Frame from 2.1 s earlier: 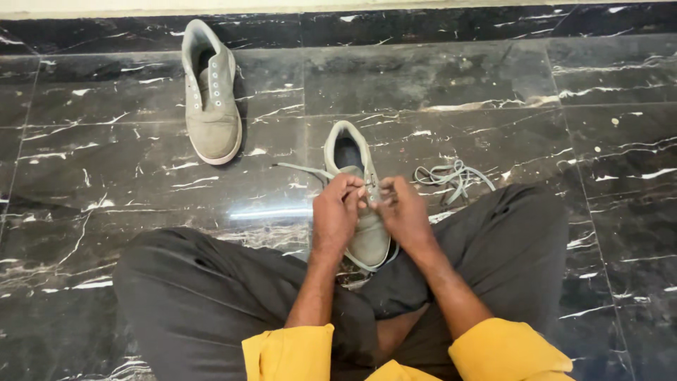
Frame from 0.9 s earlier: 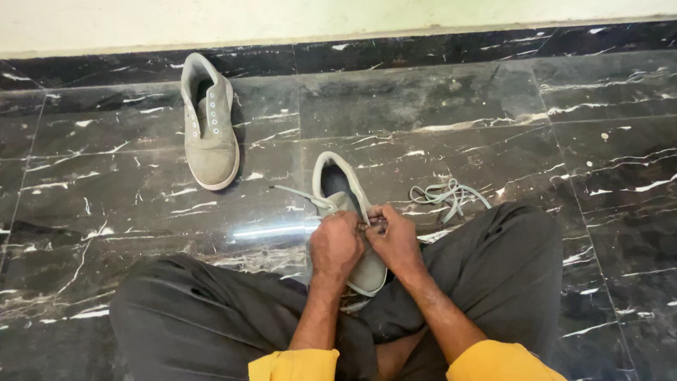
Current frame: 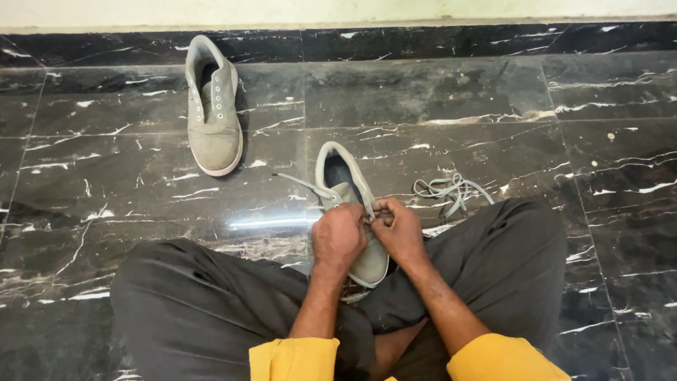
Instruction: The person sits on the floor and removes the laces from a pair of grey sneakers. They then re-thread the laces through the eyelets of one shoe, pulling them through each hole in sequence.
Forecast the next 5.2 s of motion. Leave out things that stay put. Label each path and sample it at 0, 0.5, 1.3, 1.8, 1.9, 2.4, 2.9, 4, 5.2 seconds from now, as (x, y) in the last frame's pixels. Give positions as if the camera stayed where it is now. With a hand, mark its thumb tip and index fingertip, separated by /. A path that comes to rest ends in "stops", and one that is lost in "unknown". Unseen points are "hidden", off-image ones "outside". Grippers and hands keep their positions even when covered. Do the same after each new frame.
grey shoelace: (357, 212) (357, 213) (355, 211) (362, 215) (362, 215) (372, 212) (373, 219) (360, 206) (351, 212)
left hand: (359, 217)/(359, 217) (358, 220)/(360, 219) (359, 218)/(360, 216) (360, 215)/(364, 214) (358, 215)/(363, 215) (360, 219)/(364, 208) (349, 219)/(364, 207) (343, 214)/(354, 206) (365, 207)/(365, 202)
right hand: (375, 221)/(374, 208) (375, 221)/(374, 209) (372, 219)/(373, 210) (374, 222)/(375, 211) (376, 221)/(373, 209) (413, 189)/(417, 185) (387, 209)/(389, 205) (378, 208)/(383, 186) (365, 227)/(369, 177)

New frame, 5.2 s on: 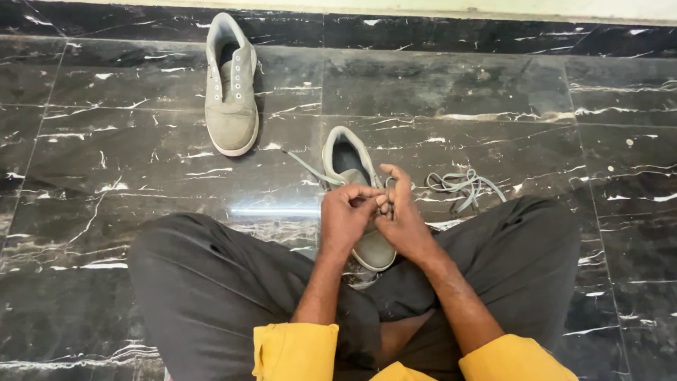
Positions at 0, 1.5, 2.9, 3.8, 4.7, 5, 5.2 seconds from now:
grey shoelace: (365, 200) (356, 205) (370, 205) (374, 201) (378, 208) (379, 210) (379, 193)
left hand: (379, 196)/(380, 191) (350, 204)/(344, 204) (372, 193)/(371, 183) (371, 191)/(368, 188) (370, 197)/(369, 198) (369, 204)/(369, 198) (358, 207)/(367, 194)
right hand: (378, 215)/(386, 166) (370, 208)/(362, 196) (381, 189)/(386, 170) (377, 200)/(385, 188) (384, 205)/(380, 193) (388, 196)/(388, 194) (462, 171)/(462, 171)

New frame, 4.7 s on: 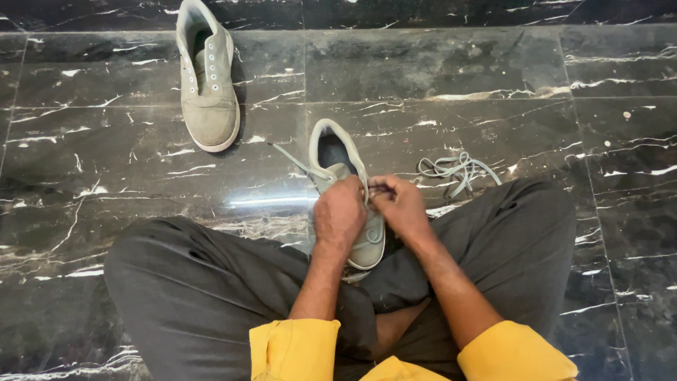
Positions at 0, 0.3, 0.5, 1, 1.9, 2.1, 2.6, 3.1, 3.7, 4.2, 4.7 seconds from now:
grey shoelace: (366, 199) (368, 200) (367, 183) (363, 187) (366, 193) (370, 193) (359, 186) (332, 181) (341, 199) (340, 203) (343, 208)
left hand: (357, 187)/(356, 189) (356, 195)/(356, 189) (345, 199)/(353, 184) (344, 198)/(358, 181) (346, 198)/(359, 184) (343, 192)/(356, 176) (373, 183)/(372, 165) (282, 148)/(280, 147) (321, 200)/(318, 200) (323, 196)/(321, 197) (327, 201)/(326, 198)
right hand: (372, 195)/(368, 183) (376, 185)/(376, 183) (450, 156)/(450, 156) (395, 173)/(395, 170) (378, 188)/(385, 180) (393, 170)/(396, 165) (389, 152)/(379, 130) (365, 199)/(364, 207) (373, 196)/(361, 189) (362, 208)/(359, 202) (364, 194)/(354, 184)

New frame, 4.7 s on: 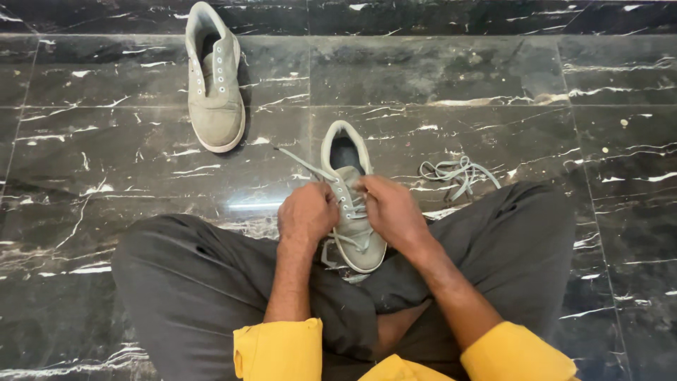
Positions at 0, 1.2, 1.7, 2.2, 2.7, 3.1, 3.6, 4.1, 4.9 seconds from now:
grey shoelace: (347, 207) (354, 206) (364, 200) (368, 198) (370, 193) (370, 193) (373, 181) (364, 177) (342, 185)
left hand: (331, 201)/(330, 198) (341, 192)/(338, 182) (360, 173)/(361, 170) (359, 186)/(362, 185) (360, 185)/(361, 187) (364, 188)/(364, 187) (363, 186)/(362, 181) (372, 169)/(372, 170) (336, 140)/(347, 136)
right hand: (368, 194)/(358, 184) (364, 184)/(360, 177) (370, 179)/(382, 164) (377, 190)/(379, 175) (378, 193)/(379, 175) (377, 193)/(374, 177) (412, 157)/(415, 152) (401, 157)/(401, 148) (360, 225)/(366, 180)

